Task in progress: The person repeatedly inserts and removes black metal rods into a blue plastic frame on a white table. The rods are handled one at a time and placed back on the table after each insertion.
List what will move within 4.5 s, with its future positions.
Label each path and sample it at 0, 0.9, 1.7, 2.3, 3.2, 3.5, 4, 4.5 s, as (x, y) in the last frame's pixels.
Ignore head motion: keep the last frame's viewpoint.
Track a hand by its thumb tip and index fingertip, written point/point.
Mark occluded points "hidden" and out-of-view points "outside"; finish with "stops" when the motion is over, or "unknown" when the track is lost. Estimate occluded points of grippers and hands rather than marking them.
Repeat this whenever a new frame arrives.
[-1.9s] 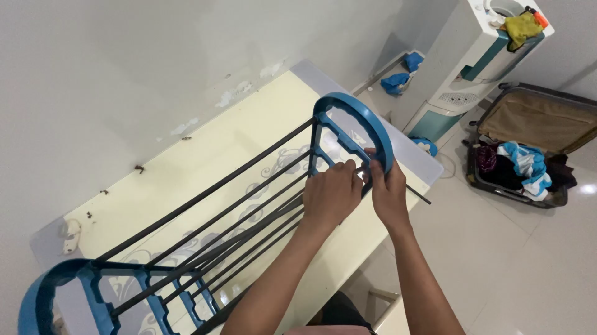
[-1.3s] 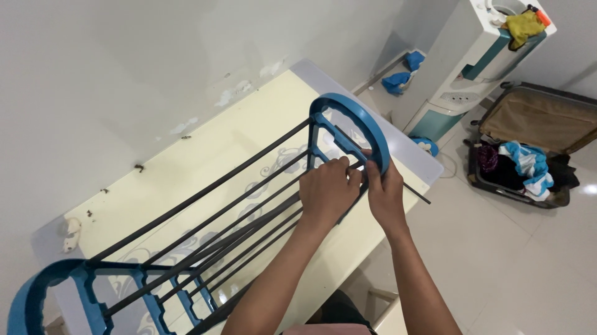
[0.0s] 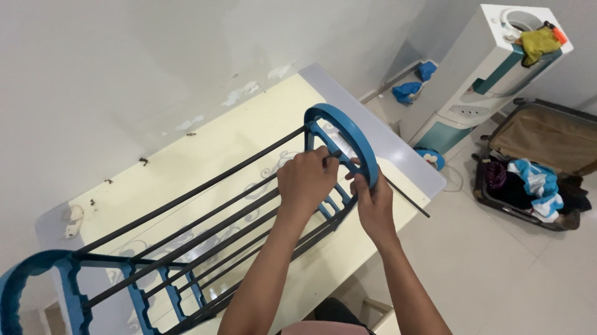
right hand: (356, 174)/(353, 161) (344, 150)/(334, 154) (345, 149)/(340, 157) stops

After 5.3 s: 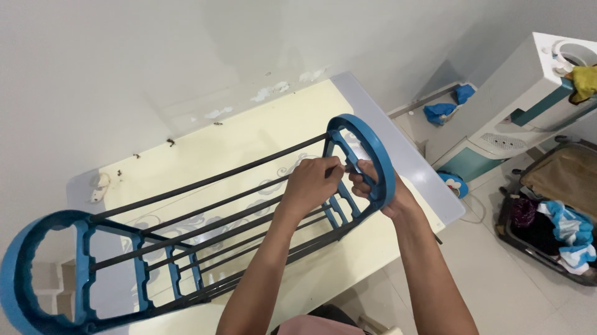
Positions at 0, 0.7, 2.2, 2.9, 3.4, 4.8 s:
blue plastic shoe rack: (216, 223) (219, 226) (212, 227) (202, 233) (249, 198) (249, 198)
black metal rod: (219, 220) (220, 220) (219, 221) (215, 221) (279, 163) (279, 163)
black metal rod: (437, 239) (437, 239) (437, 239) (437, 239) (437, 239) (394, 190)
left hand: (340, 168)/(339, 174) (342, 169)/(338, 177) (341, 174)/(337, 176) (343, 180)/(336, 163) (384, 218)/(380, 206) (393, 203)/(388, 186)
right hand: (360, 159)/(349, 169) (359, 160)/(353, 169) (350, 161)/(344, 166) (374, 157)/(361, 149) (403, 202)/(412, 175) (403, 206)/(400, 197)

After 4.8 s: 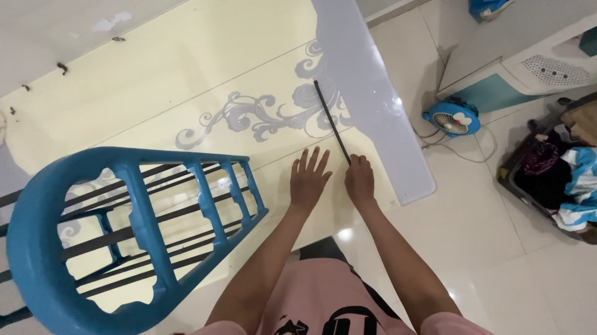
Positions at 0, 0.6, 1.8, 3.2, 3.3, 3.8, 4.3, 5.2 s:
blue plastic shoe rack: (103, 233) (103, 233) (103, 233) (103, 233) (103, 233) (103, 233) (77, 187) (43, 202)
black metal rod: (343, 149) (375, 194) (277, 271) (14, 295) (9, 290) outside outside outside
left hand: (331, 172)/(328, 150) (325, 184)/(333, 174) (244, 284)/(240, 278) outside outside outside outside outside
right hand: (352, 169)/(353, 157) (378, 201)/(376, 193) (267, 274)/(271, 261) (51, 281)/(47, 272) (36, 286)/(25, 279) outside outside outside

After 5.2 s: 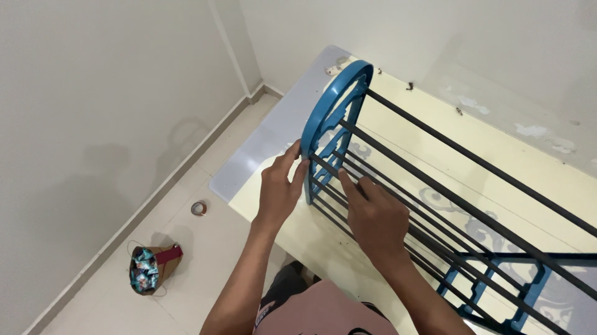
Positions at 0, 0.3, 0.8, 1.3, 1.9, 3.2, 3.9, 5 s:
black metal rod: (440, 247) (440, 245) (444, 243) (442, 246) (421, 239) (425, 241) stops
left hand: (306, 161)/(300, 140) (303, 168)/(296, 143) (388, 213)/(414, 201) (488, 280)/(522, 278) (513, 306)/(528, 305) (566, 326)/(569, 323) (584, 334)/(578, 324) outside
right hand: (355, 192)/(342, 171) (356, 194)/(345, 172) (397, 226)/(409, 212) (494, 297)/(512, 290) outside outside outside outside

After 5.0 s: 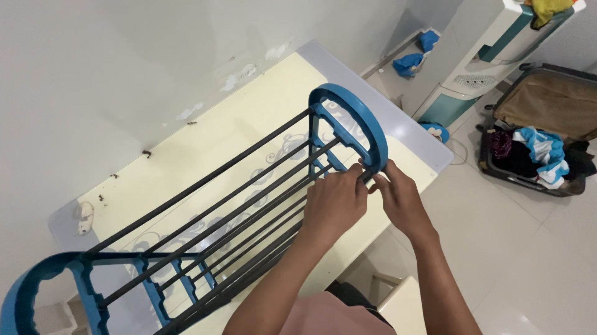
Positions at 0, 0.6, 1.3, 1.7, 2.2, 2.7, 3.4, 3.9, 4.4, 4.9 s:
blue plastic shoe rack: (231, 223) (233, 224) (237, 233) (233, 247) (215, 256) (199, 263) (203, 303) stops
black metal rod: (254, 258) (253, 259) (246, 262) (247, 260) (257, 240) (255, 229) (264, 229) (268, 227) (276, 225) (276, 225)
black metal rod: (198, 183) (198, 183) (198, 183) (198, 183) (198, 183) (198, 183) (198, 183) (198, 183) (198, 183) (231, 138)
left hand: (359, 184)/(357, 174) (363, 184)/(361, 180) (357, 192)/(347, 197) (354, 200)/(339, 202) (260, 257)/(247, 256) (244, 256)/(235, 252) (241, 260)/(224, 260) (232, 262)/(218, 262) (161, 289)/(139, 290) (52, 259)/(35, 234)
right hand: (375, 176)/(369, 162) (375, 178)/(368, 170) (369, 183)/(363, 163) (365, 192)/(370, 165) (366, 181)/(370, 172) (355, 170)/(356, 163) (309, 211)/(303, 187) (251, 253)/(230, 235) (198, 243)/(168, 228) (127, 218)/(124, 214)

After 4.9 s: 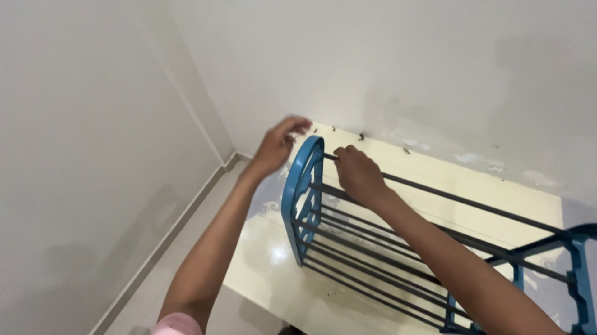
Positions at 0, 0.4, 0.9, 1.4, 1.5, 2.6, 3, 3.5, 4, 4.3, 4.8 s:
blue plastic shoe rack: (420, 237) (401, 206) (402, 203) (401, 218) (400, 221) (404, 233) (406, 235) (410, 238) (436, 253) stops
black metal rod: (446, 195) (441, 197) (441, 193) (439, 195) (438, 196) (438, 198) (436, 195) (437, 193) (449, 201) (466, 207) (466, 207)
left hand: (297, 138)/(310, 122) (316, 161)/(319, 149) (313, 157)/(313, 150) (311, 159)/(309, 155) (311, 159)/(309, 156) (312, 161)/(310, 156) (314, 161)/(310, 156) (317, 166)/(314, 159) (305, 151)/(318, 132) (351, 166)/(352, 147) (440, 209)/(445, 189)
right hand: (337, 161)/(336, 158) (318, 160)/(318, 157) (316, 158)/(319, 157) (316, 162)/(319, 161) (316, 162)/(319, 161) (318, 165)/(323, 162) (317, 167)/(327, 165) (327, 164)/(339, 163) (361, 178)/(368, 166) (381, 186)/(391, 162) (446, 211)/(462, 186)

